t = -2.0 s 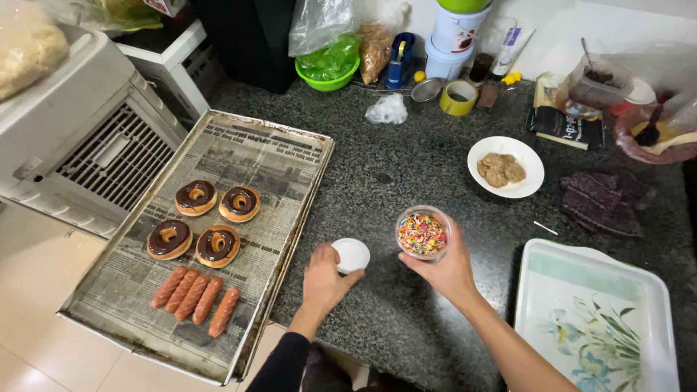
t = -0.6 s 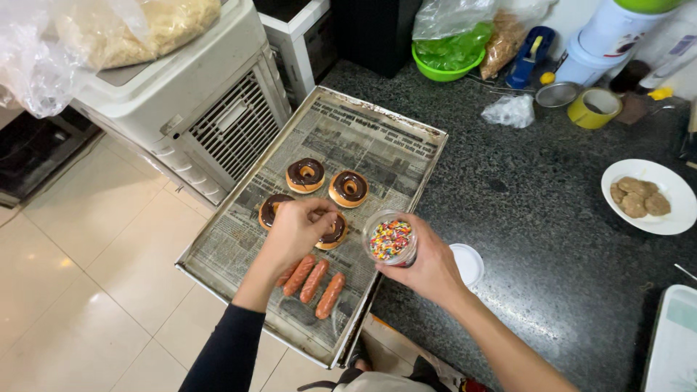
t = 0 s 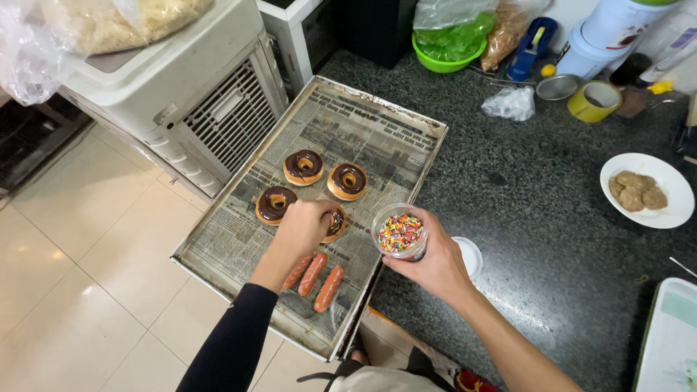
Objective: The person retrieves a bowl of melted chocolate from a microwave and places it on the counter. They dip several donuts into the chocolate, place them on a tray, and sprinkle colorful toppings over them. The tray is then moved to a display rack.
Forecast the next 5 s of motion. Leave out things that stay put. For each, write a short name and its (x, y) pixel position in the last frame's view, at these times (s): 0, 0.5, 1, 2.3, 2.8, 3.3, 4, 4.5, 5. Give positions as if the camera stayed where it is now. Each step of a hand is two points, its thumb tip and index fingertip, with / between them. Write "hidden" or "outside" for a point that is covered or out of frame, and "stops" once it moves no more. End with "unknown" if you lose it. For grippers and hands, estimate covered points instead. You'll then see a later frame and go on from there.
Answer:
clear jar of colorful sprinkles: (401, 232) (386, 233) (368, 247) (391, 227) (385, 226) (335, 234) (330, 210) (347, 210) (314, 219)
left hand: (328, 215)/(335, 206) (313, 217)/(317, 209) (354, 259)/(348, 255) (306, 207)/(308, 202) (304, 206)/(311, 197) (321, 248)/(321, 240) (273, 193)/(275, 187) (269, 182)/(277, 177) (292, 214)/(300, 204)
right hand: (385, 260)/(409, 207) (373, 262)/(392, 212) (358, 280)/(368, 219) (373, 256)/(400, 204) (369, 254)/(396, 207) (316, 264)/(330, 205) (315, 239)/(338, 185) (331, 238)/(361, 191) (299, 247)/(316, 184)

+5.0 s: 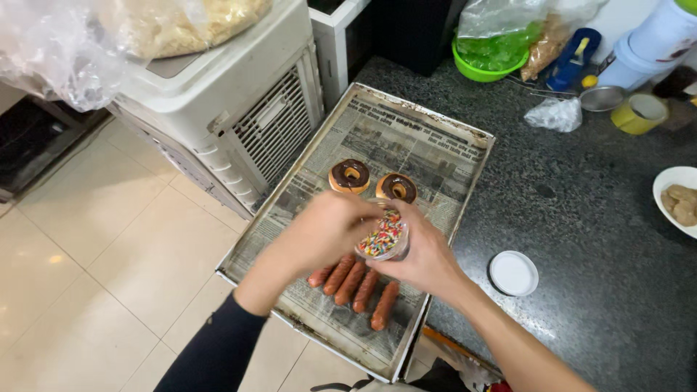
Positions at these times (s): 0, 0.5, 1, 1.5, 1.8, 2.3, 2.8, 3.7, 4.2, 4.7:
clear jar of colorful sprinkles: (386, 234) (366, 236) (395, 218) (401, 213) (407, 214) (423, 221) (476, 250) (492, 225) (486, 216) (477, 210)
left hand: (369, 229)/(375, 218) (347, 229)/(353, 220) (320, 209)/(324, 204) (305, 200)/(312, 196) (309, 210)/(315, 207) (317, 197)/(328, 193) (461, 249)/(472, 237) (434, 180)/(434, 172) (395, 168)/(399, 165) (388, 174)/(388, 171)
right hand: (370, 263)/(387, 197) (351, 266)/(368, 206) (378, 249)/(404, 198) (383, 245)/(413, 189) (389, 245)/(419, 191) (403, 252)/(438, 198) (454, 278)/(478, 219) (480, 254)/(503, 202) (473, 242)/(496, 195) (463, 236)/(490, 186)

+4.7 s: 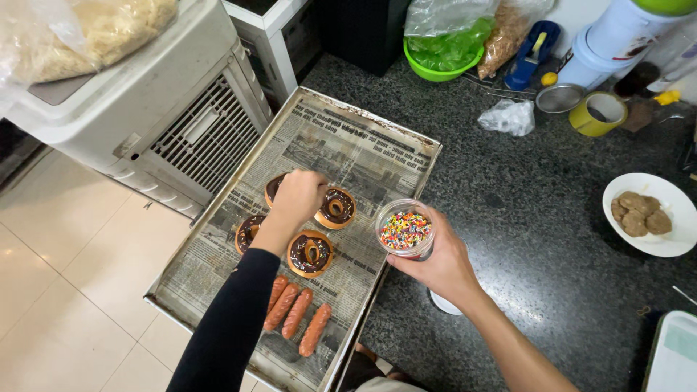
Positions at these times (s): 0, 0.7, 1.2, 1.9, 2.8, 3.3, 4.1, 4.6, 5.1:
clear jar of colorful sprinkles: (405, 230) (393, 253) (387, 250) (399, 244) (404, 244) (371, 248) (345, 210) (348, 208) (343, 211)
left hand: (326, 187)/(327, 183) (380, 262)/(375, 257) (356, 219)/(362, 210) (319, 199)/(321, 193) (350, 196)/(355, 189) (354, 257)/(350, 252) (281, 171)/(286, 161) (270, 164)/(274, 158) (259, 174)/(264, 167)
right hand: (389, 259)/(420, 204) (375, 285)/(391, 222) (378, 282)/(396, 225) (385, 275)/(407, 220) (390, 273)/(417, 218) (353, 282)/(368, 215) (333, 242)/(355, 184) (334, 239)/(355, 184) (330, 243)/(352, 189)

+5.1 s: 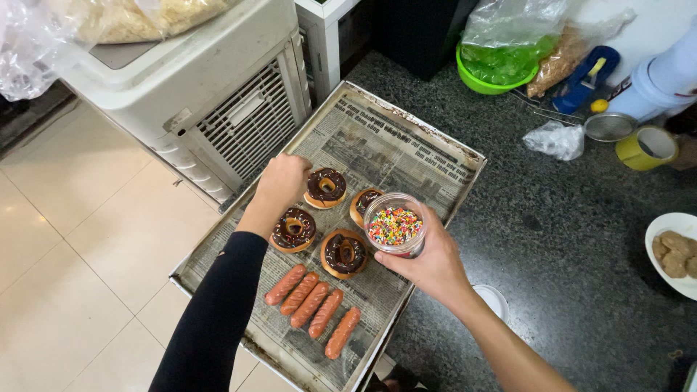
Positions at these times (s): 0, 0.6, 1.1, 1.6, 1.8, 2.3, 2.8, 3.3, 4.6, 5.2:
clear jar of colorful sprinkles: (395, 225) (398, 253) (394, 246) (405, 243) (401, 241) (400, 241) (407, 240) (390, 245) (406, 220) (555, 290)
left hand: (305, 174)/(310, 168) (388, 267)/(384, 257) (367, 217)/(372, 209) (329, 190)/(336, 185) (318, 189)/(325, 184) (314, 191)/(327, 189) (311, 176)/(323, 171) (372, 259)/(365, 254) (306, 165)/(311, 164) (446, 249)/(449, 229)
right hand: (378, 257)/(406, 205) (374, 284)/(391, 223) (381, 276)/(401, 219) (389, 273)/(411, 218) (386, 271)/(407, 216) (384, 272)/(407, 215) (392, 272)/(424, 214) (367, 278)/(381, 215) (388, 250)/(417, 198) (516, 306)/(574, 278)

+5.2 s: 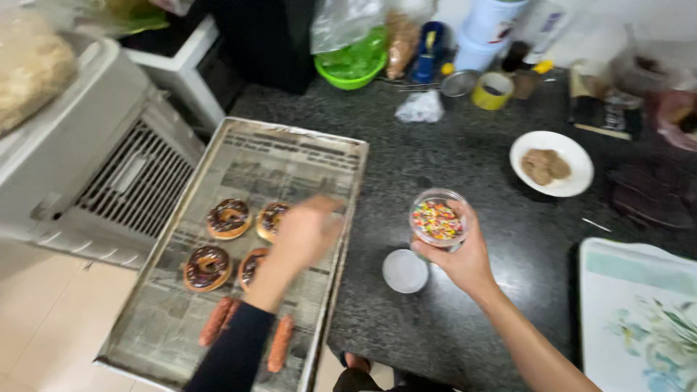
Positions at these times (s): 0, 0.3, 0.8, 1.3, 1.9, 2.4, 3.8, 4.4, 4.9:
clear jar of colorful sprinkles: (439, 219) (495, 253) (470, 251) (438, 242) (441, 229) (460, 245) (556, 63) (557, 57) (557, 57)
white round jar lid: (405, 271) (422, 278) (524, 254) (484, 216) (512, 201) (547, 216) (610, 14) (641, 9) hidden
left hand: (341, 224)/(339, 205) (419, 301)/(436, 252) (520, 275)/(501, 238) (488, 214)/(449, 199) (516, 205)/(472, 186) (523, 251)/(523, 203) (493, 121)/(479, 93) (407, 176)/(393, 151) (155, 378)/(136, 377)
right hand: (415, 246)/(450, 204) (493, 277)/(531, 241) (491, 278)/(513, 234) (461, 245)/(483, 212) (477, 227)/(506, 206) (492, 252)/(511, 201) (570, 42)/(619, 21) (480, 113)/(483, 98) (346, 237)/(346, 221)

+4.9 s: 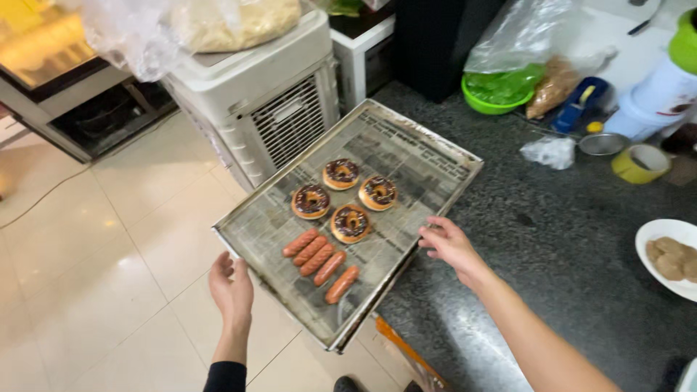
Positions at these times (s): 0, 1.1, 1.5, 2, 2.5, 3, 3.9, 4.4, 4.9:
newspaper-lined metal tray of donuts and sausages: (348, 218) (333, 226) (332, 233) (185, 301) outside outside hidden outside outside
left hand: (242, 260)/(229, 255) (233, 255)/(242, 260) (218, 273)/(232, 277) outside outside outside unknown
right hand: (424, 229)/(427, 220) (421, 239)/(410, 250) (421, 243)/(411, 258) (291, 255)/(286, 269) outside outside unknown

